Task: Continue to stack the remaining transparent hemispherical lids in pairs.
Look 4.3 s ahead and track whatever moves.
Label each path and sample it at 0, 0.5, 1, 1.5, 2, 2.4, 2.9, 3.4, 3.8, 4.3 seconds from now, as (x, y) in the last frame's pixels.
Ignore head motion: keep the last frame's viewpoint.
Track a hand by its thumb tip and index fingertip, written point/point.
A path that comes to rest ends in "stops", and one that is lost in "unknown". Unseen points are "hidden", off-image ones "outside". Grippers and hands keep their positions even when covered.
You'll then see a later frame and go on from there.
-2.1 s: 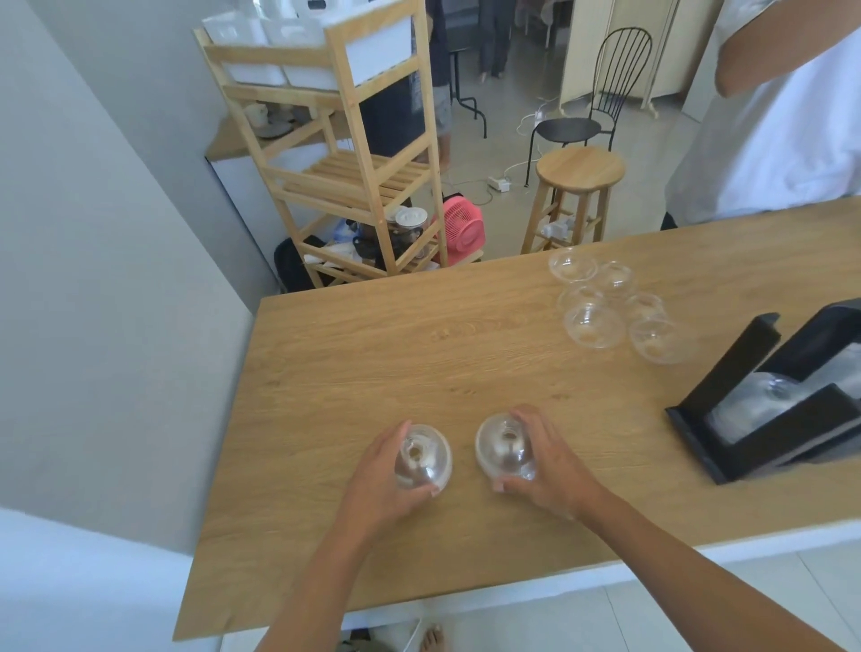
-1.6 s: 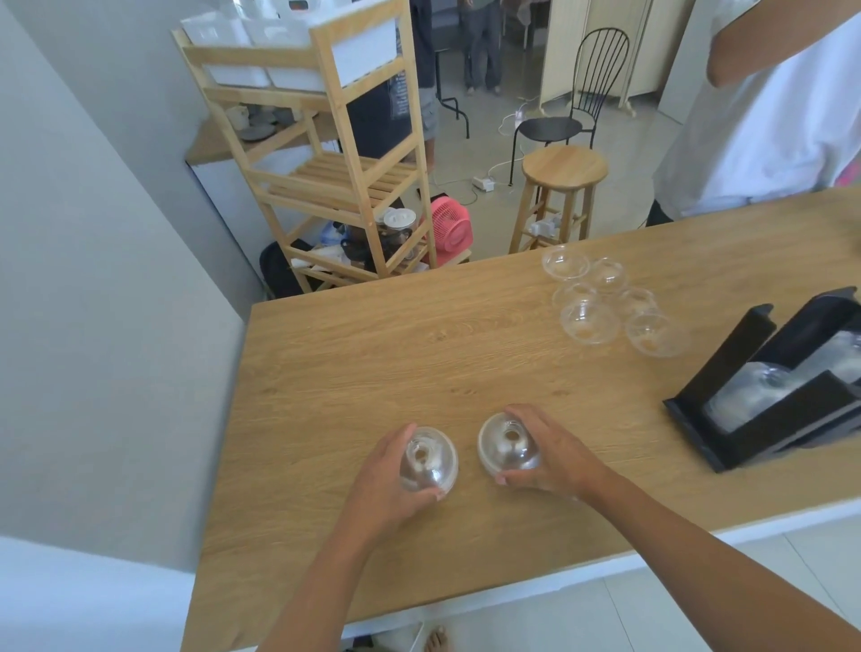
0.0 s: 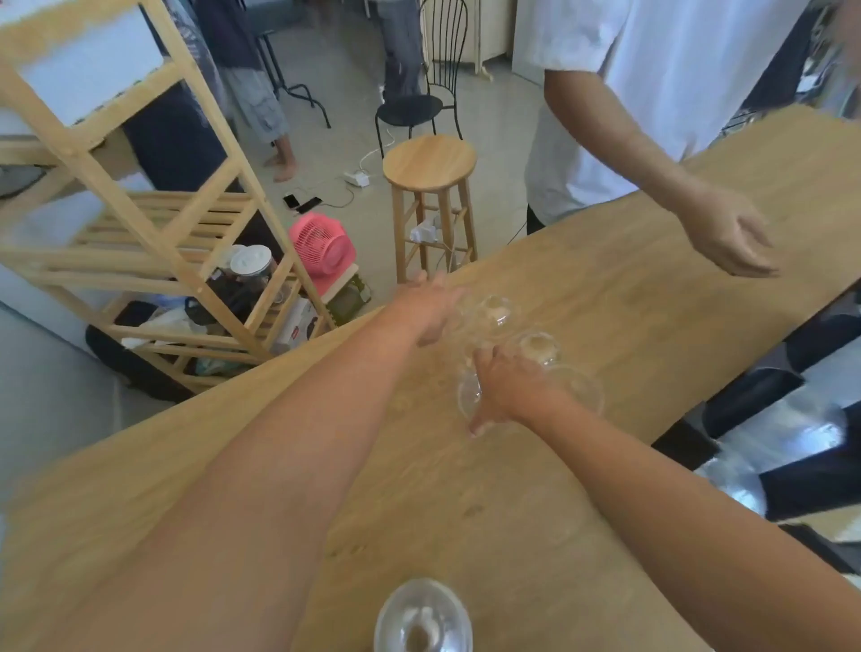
clear dome lid: (457, 312) (457, 330) (262, 476) outside outside outside hidden hidden hidden hidden
clear dome lid: (482, 397) (474, 419) (381, 463) (397, 612) outside (430, 645) hidden hidden hidden hidden
left hand: (416, 328)/(469, 285) (434, 361)/(458, 301) (291, 522)/(248, 418) outside outside outside outside (284, 593)/(234, 474) (440, 445)/(413, 362) (485, 399)/(473, 328)
right hand: (472, 437)/(480, 361) (459, 457)/(456, 384) (352, 510)/(373, 433) outside/(390, 570) outside/(421, 602) outside/(415, 600) outside/(406, 588) (484, 521)/(511, 429) (511, 420)/(554, 359) (523, 415)/(564, 364)

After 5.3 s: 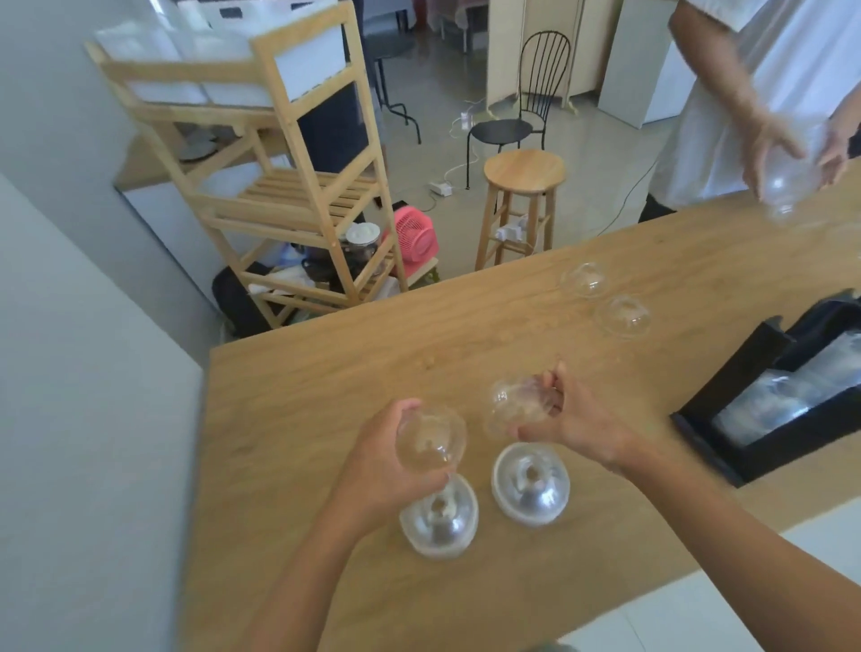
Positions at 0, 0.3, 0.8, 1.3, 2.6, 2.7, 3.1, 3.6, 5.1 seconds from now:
clear dome lid: (430, 438) (439, 493) (444, 502) (445, 501) hidden hidden hidden hidden hidden
clear dome lid: (519, 406) (532, 470) (550, 491) (541, 485) hidden hidden hidden hidden hidden
clear dome lid: (585, 280) (585, 280) (585, 280) (585, 280) (585, 280) (585, 280) (590, 277) (550, 294) (446, 499)
clear dome lid: (623, 316) (623, 316) (623, 316) (623, 316) (623, 316) (623, 316) (618, 310) (597, 323) (530, 475)
left hand: (453, 480)/(428, 402) (460, 536)/(419, 452) (471, 543)/(418, 467) (475, 546)/(421, 466) (561, 305)/(544, 255) (572, 297)/(554, 249) (593, 294)/(582, 246) (561, 311)/(545, 272) (479, 553)/(429, 456)
right hand: (510, 441)/(546, 397) (525, 512)/(561, 455) (537, 540)/(542, 450) (536, 541)/(530, 445) (591, 311)/(643, 290) (592, 308)/(647, 289) (596, 313)/(646, 295) (576, 329)/(618, 303) (535, 525)/(511, 435)

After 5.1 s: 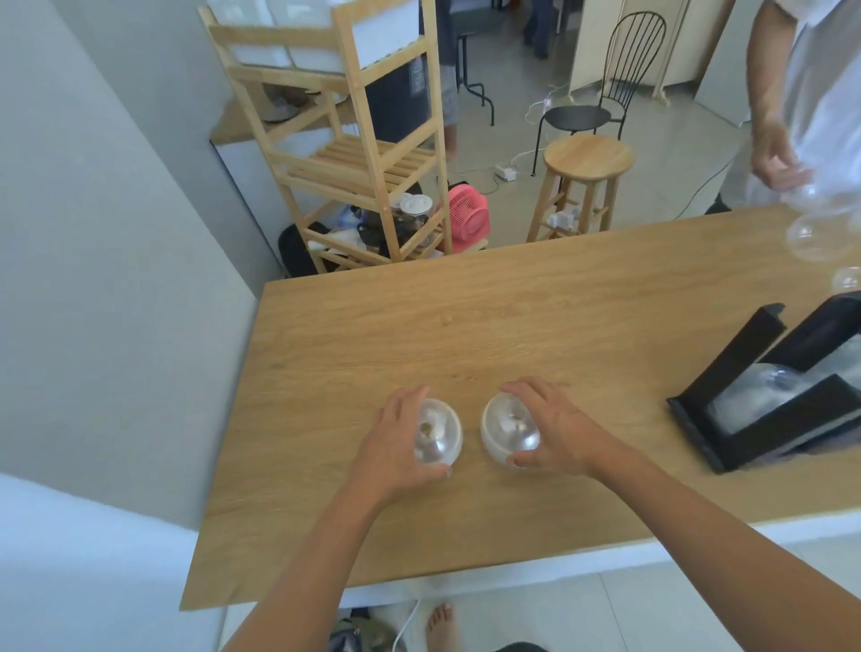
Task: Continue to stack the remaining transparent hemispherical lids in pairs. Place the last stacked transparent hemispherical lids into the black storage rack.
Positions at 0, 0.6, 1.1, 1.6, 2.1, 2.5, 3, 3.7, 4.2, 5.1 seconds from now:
stack of clear dome lids: (511, 430) (511, 430) (511, 430) (511, 430) (514, 421) (521, 405) (585, 315) outside outside outside
left hand: (450, 471)/(423, 387) (435, 474)/(441, 389) (465, 349)/(443, 316) (513, 394)/(498, 385) (512, 409)/(506, 410) (514, 390)/(510, 386) (590, 295)/(579, 301) outside outside outside
right hand: (506, 461)/(500, 383) (508, 466)/(499, 383) (511, 403)/(539, 347) (509, 412)/(537, 424) (512, 423)/(529, 428) (517, 406)/(527, 411) (596, 297)/(607, 320) outside outside outside

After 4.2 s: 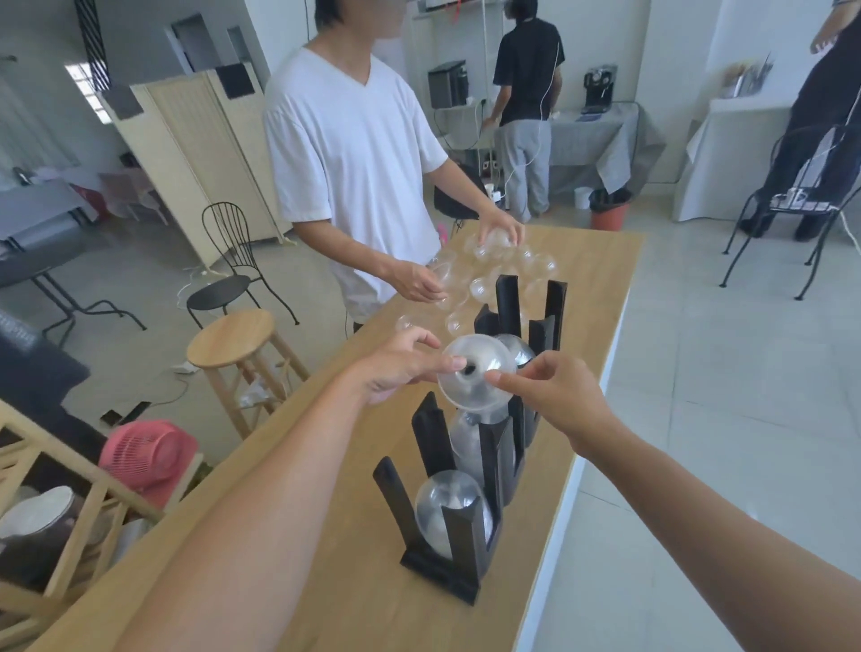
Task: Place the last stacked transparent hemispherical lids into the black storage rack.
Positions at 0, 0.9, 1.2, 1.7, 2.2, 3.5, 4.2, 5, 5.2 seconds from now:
stack of clear dome lids: (476, 374) (473, 409) (473, 414) stops
left hand: (466, 364)/(446, 350) (473, 389)/(458, 389) (469, 394)/(462, 401) (473, 395)/(460, 403) (438, 346)/(420, 356) outside outside outside outside
right hand: (488, 373)/(518, 385) (484, 397)/(506, 418) (486, 410)/(504, 429) (495, 421)/(504, 437) (509, 364)/(527, 369) outside outside outside outside

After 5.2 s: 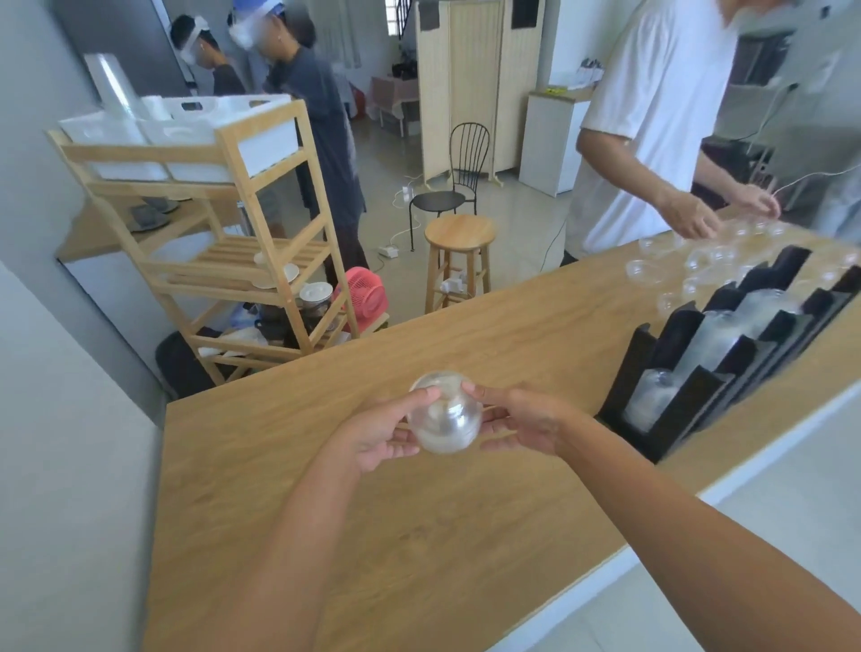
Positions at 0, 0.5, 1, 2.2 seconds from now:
stack of clear dome lids: (445, 413) (683, 272) (722, 311) (676, 369)
left hand: (440, 395)/(430, 405) (696, 256)/(662, 274) (727, 295)/(700, 295) (683, 345)/(662, 362)
right hand: (459, 389)/(457, 410) (723, 256)/(699, 280) (759, 303)/(750, 341) (700, 365)/(701, 386)

